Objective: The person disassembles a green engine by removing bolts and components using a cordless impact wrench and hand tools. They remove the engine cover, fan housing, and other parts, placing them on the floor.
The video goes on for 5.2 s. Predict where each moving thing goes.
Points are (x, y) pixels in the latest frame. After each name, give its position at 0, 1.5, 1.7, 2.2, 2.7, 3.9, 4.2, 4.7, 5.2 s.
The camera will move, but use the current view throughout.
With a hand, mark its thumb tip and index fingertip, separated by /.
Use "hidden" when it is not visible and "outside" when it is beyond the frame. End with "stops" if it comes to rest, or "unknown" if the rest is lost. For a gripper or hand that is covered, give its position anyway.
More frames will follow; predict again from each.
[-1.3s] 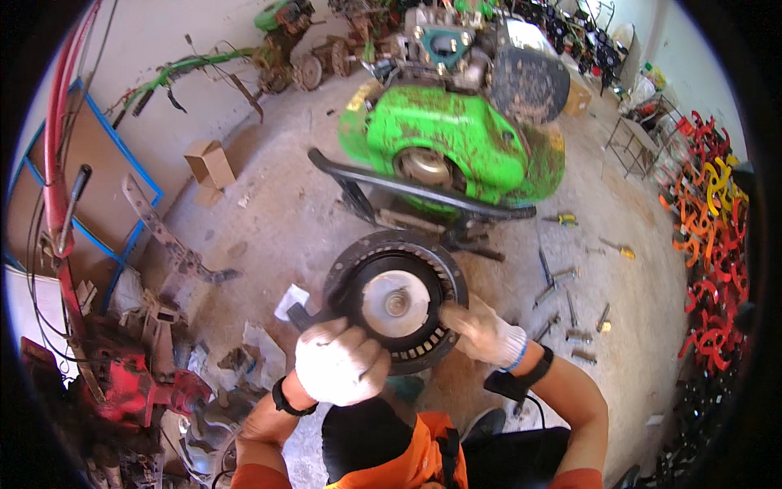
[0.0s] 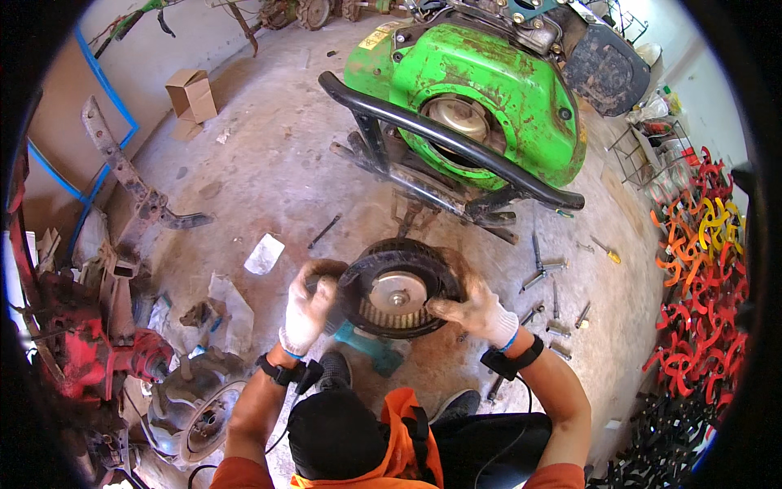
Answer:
black round recoil starter with pull cord: (396, 290) (424, 304) (420, 307) (415, 312) (415, 312) (424, 316) (429, 316) (426, 318) (414, 297)
left hand: (332, 277)/(340, 267) (272, 215)/(280, 230) (303, 220)/(307, 233) (378, 247)/(376, 252) (323, 234)/(325, 246) (301, 238)/(304, 250) (316, 241)/(319, 253) (379, 292)/(382, 273) (390, 326)/(384, 279)
right hand: (426, 305)/(428, 249) (443, 284)/(434, 265) (439, 285)/(430, 267) (433, 291)/(422, 270) (433, 293)/(423, 269) (442, 296)/(431, 272) (444, 296)/(433, 269) (439, 303)/(427, 272) (439, 311)/(428, 270)

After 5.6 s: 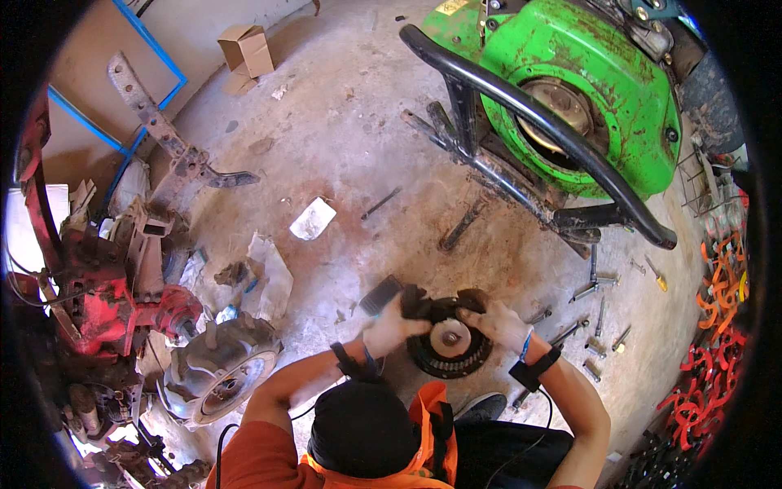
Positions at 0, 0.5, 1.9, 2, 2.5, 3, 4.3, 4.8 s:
black round recoil starter with pull cord: (450, 336) (361, 237) (367, 266) (360, 262) (372, 245) (366, 255) (308, 220) (311, 222)
left hand: (428, 323)/(420, 288) (342, 244)/(337, 229) (367, 267)/(396, 264) (353, 258)/(394, 262) (358, 279)/(344, 241) (342, 248)/(331, 222) (315, 237)/(293, 220) (342, 272)/(335, 261)
right hand: (459, 314)/(463, 294) (475, 302)/(469, 295) (387, 274)/(386, 218) (375, 270)/(381, 224) (387, 269)/(400, 237) (398, 267)/(397, 240) (434, 282)/(440, 263) (463, 297)/(461, 282)

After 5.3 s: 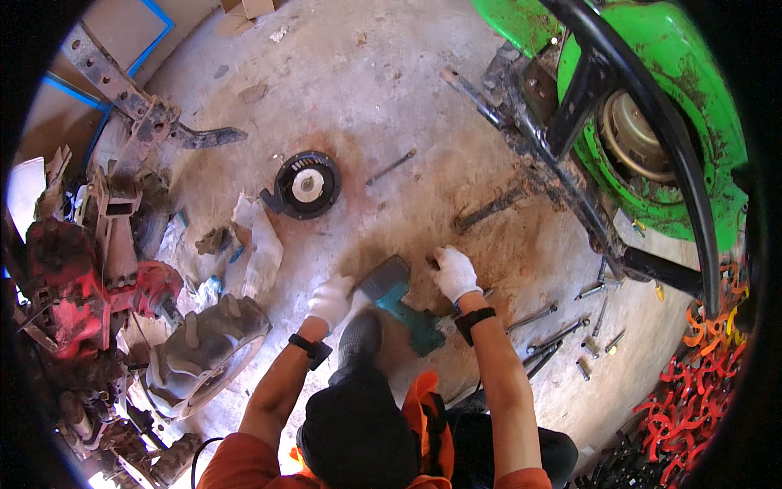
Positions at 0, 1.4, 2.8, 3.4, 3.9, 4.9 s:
left hand: (351, 291)/(353, 277) (323, 303)/(316, 291) (324, 301)/(323, 290) (448, 266)/(455, 254) (491, 291)/(490, 277) (637, 192)/(633, 179)
right hand: (432, 268)/(434, 258) (400, 309)/(416, 266) (504, 306)/(507, 278) (679, 340)/(684, 329) (581, 311)/(595, 302) (597, 275)/(616, 300)

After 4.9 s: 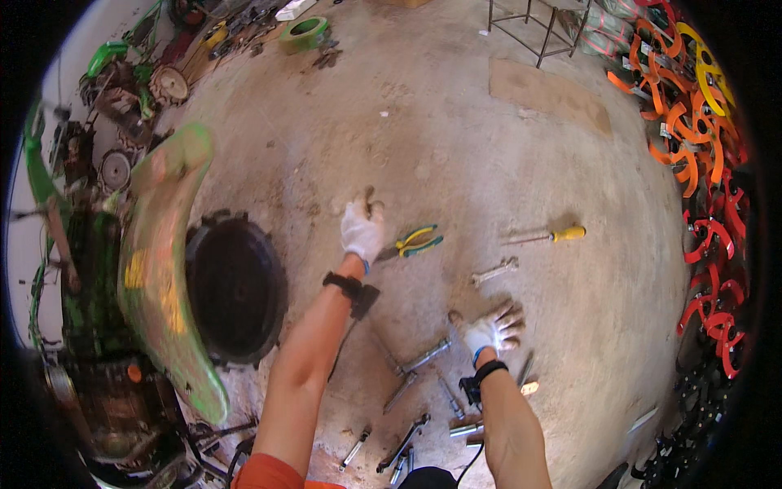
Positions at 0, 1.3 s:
left hand: (379, 203)/(367, 190) (397, 390)/(398, 377)

